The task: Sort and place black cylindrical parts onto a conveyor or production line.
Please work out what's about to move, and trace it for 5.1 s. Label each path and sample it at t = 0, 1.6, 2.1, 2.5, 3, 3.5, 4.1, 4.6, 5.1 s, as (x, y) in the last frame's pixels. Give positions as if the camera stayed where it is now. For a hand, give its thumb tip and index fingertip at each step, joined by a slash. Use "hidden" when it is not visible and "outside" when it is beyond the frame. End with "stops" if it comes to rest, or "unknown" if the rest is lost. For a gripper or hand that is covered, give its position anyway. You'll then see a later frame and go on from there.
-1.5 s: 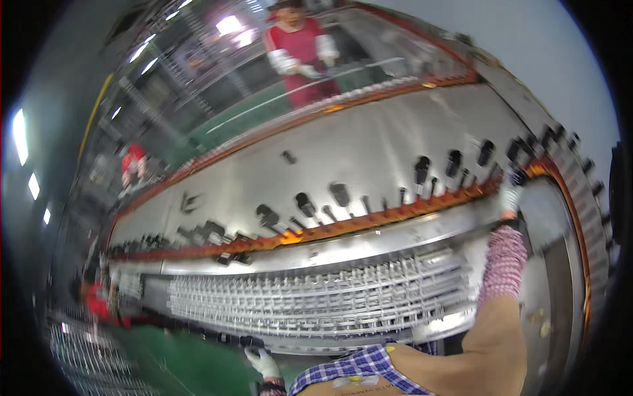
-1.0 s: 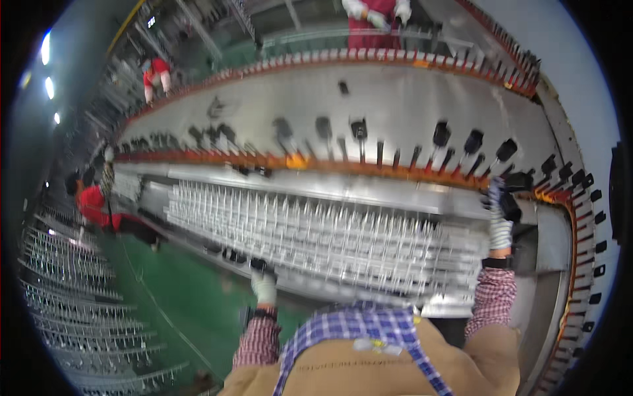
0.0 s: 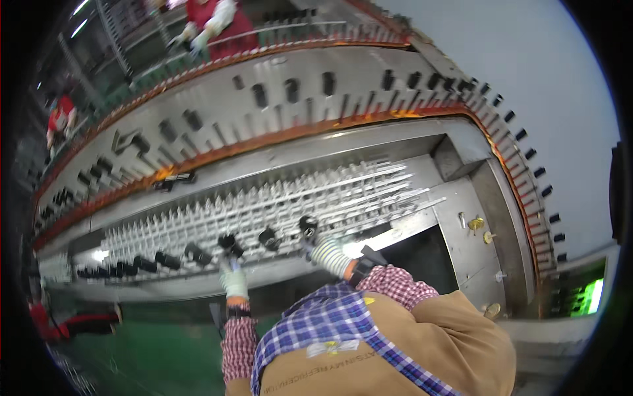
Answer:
long metal peg rack: (213, 261) (235, 285) (240, 266) (240, 260) (239, 266) (283, 276) (302, 260) (254, 266) (199, 282)
black cylindrical part: (268, 239) (268, 239) (268, 239) (268, 239) (268, 239) (268, 239) (268, 239) (268, 239) (211, 329)
black cylindrical part: (309, 226) (308, 249) (308, 249) (308, 249) (308, 249) (308, 249) (308, 249) (308, 249) (220, 349)
black cylindrical part: hidden (474, 97) (361, 229) (359, 249) (359, 249) (359, 249) (359, 249) (359, 249) (186, 288)
black cylindrical part: hidden (470, 119) (372, 257) (394, 233) (364, 255) (364, 255) (364, 255) (364, 255) (247, 286)
black cylindrical part: hidden hidden hidden hidden hidden (474, 114) (463, 209) (395, 260) (308, 278)
black cylindrical part: hidden hidden hidden hidden hidden (493, 116) (484, 189) (438, 257) (328, 322)
left hand: (234, 259)/(224, 252) (273, 270)/(266, 265) (290, 258)/(281, 251) (293, 253)/(290, 246) (282, 265)/(274, 255) (344, 279)/(333, 275) (391, 264)/(386, 261) (321, 284)/(324, 280) (189, 273)/(198, 266)
right hand: (303, 248)/(309, 240) (453, 103)/(449, 103) (361, 239)/(350, 245) (370, 251)/(368, 240) (372, 259)/(371, 247) (467, 129)/(468, 129) (461, 201)/(457, 206) (414, 269)/(415, 271) (430, 271)/(434, 260)

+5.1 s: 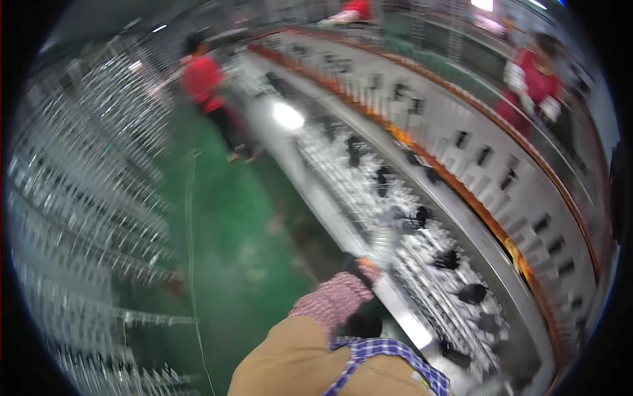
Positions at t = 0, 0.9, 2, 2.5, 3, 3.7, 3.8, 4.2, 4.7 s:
long metal peg rack: (401, 223) (196, 243) (37, 245) hidden hidden hidden hidden hidden hidden
long metal peg rack: hidden hidden hidden hidden (334, 179) (349, 173) (348, 176) (336, 161) (333, 142)
black cylindrical part: (349, 267) (176, 260) hidden hidden hidden hidden hidden hidden hidden
black cylindrical part: (390, 284) (147, 242) hidden hidden hidden hidden hidden hidden hidden
black cylindrical part: (420, 216) (93, 232) hidden hidden hidden hidden hidden hidden hidden
black cylindrical part: (447, 259) (91, 180) hidden hidden hidden hidden hidden hidden hidden
black cylindrical part: (472, 293) (80, 124) hidden hidden hidden hidden hidden hidden hidden
black cylindrical part: (492, 324) (56, 66) hidden hidden hidden hidden hidden hidden hidden
left hand: (391, 210)/(402, 212) (219, 278)/(227, 273) (171, 305)/(175, 296) (235, 205)/(242, 211) (299, 130)/(299, 130) (283, 94)/(283, 94) (280, 94)/(280, 96) (285, 99)/(284, 100) (286, 106)/(287, 105)
right hand: (497, 365)/(502, 361) (188, 265)/(183, 258) (31, 244)/(31, 240) (293, 189)/(294, 192) (342, 194)/(340, 199) (383, 211)/(377, 202) (377, 208)/(371, 200) (379, 223)/(377, 222) (360, 143)/(360, 149)

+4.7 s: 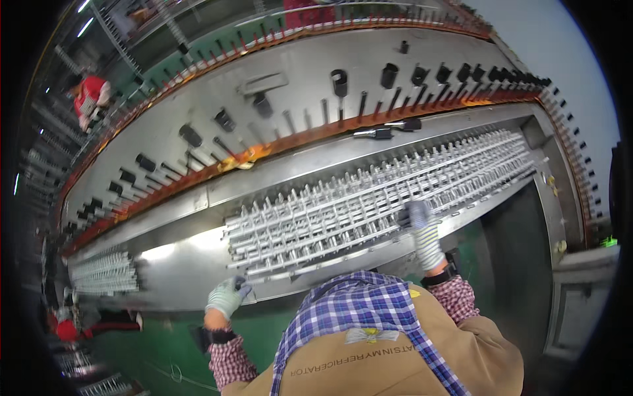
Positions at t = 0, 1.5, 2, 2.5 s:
long metal peg rack: (381, 241) (385, 247) (385, 247) (351, 243)
black cylindrical part: hidden (400, 105) (399, 203) (267, 272)
black cylindrical part: hidden (379, 129) (391, 233) (285, 286)
black cylindrical part: hidden (474, 85) (448, 147) (362, 256)
black cylindrical part: hidden (492, 83) (464, 122) (376, 229)
left hand: (246, 286)/(238, 280) (406, 122)/(407, 109) (407, 229)/(405, 216) (284, 274)/(279, 272)
right hand: (414, 208)/(407, 208) (469, 97)/(470, 94) (444, 131)/(443, 140) (359, 251)/(356, 251)

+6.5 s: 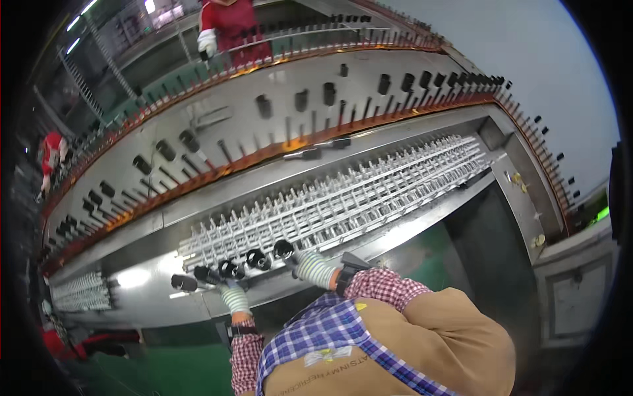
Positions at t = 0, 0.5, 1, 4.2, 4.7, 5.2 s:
long metal peg rack: (331, 247) (335, 258) (369, 246) (366, 247) (358, 224) (370, 212)
black cylindrical part: (285, 249) (318, 228) stops
black cylindrical part: hidden hidden (446, 102) hidden (367, 200) (367, 200)
black cylindrical part: hidden hidden hidden (421, 85) (338, 218) (321, 222)
black cylindrical part: hidden hidden hidden (422, 110) (362, 234) (356, 208)
left hand: (228, 276)/(224, 279) (220, 291)/(210, 288) (282, 264)/(271, 268) (313, 252)/(304, 252) (328, 231)/(318, 233) (321, 231)/(310, 235)
right hand: (289, 267)/(292, 257) (386, 121)/(386, 120) (430, 95)/(430, 96) (421, 112)/(420, 106) (355, 215)/(346, 221) (366, 224)/(361, 217)

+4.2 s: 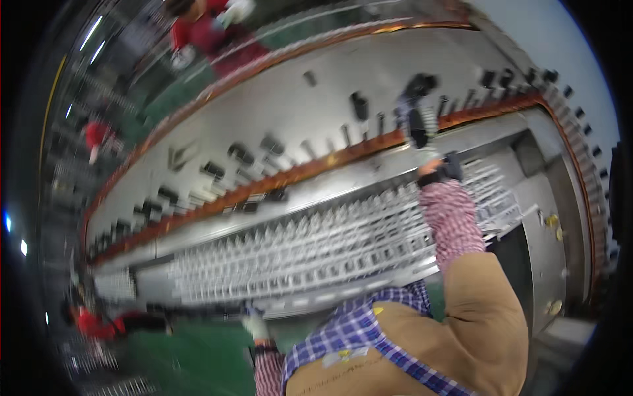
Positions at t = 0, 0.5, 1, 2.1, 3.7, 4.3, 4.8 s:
long metal peg rack: (316, 302) (308, 278) (326, 266) (421, 252) (390, 255) (419, 261) (419, 261)
black cylindrical part: (422, 85) (279, 273) (266, 272) hidden hidden hidden hidden
black cylindrical part: (417, 129) (287, 304) (288, 274) hidden hidden hidden hidden
black cylindrical part: hidden hidden hidden (331, 126) (340, 257) hidden hidden
left hand: (249, 302)/(245, 298) (264, 286)/(261, 282) (261, 283)/(256, 282) (362, 118)/(352, 116) (306, 276)/(312, 264) (394, 269)/(393, 258) (411, 105)/(405, 106)
right hand: (414, 134)/(417, 122) (279, 284)/(274, 286) (294, 294)/(296, 282) (485, 181)/(476, 181) (356, 273)/(355, 259) (402, 247)/(389, 230) (497, 181)/(488, 181)

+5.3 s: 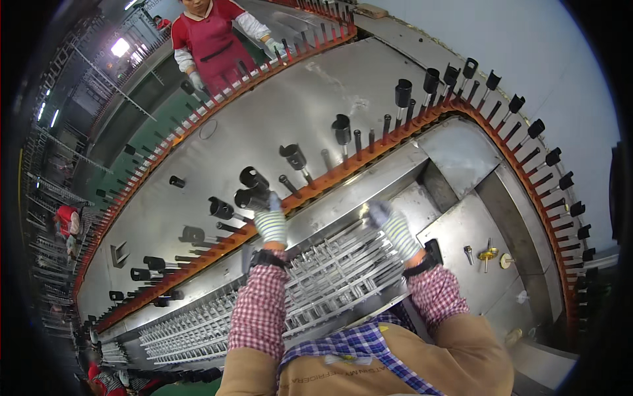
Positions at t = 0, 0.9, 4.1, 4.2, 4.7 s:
long metal peg rack: (297, 342) (297, 342) (246, 308) (243, 308) (244, 326)
black cylindrical part: (249, 200) (251, 365) hidden hidden hidden
black cylindrical part: (254, 179) (241, 348) hidden hidden hidden
black cylindrical part: hidden hidden (337, 308) (331, 299) (294, 307)
left hand: (275, 193)/(270, 195) (252, 344)/(255, 343) (271, 308)/(263, 293) (272, 309)/(265, 294) (250, 302)/(251, 301)
right hand: (373, 208)/(369, 207) (316, 304)/(329, 311) (316, 321)/(315, 312) (319, 322)/(321, 312) (413, 246)/(411, 243)

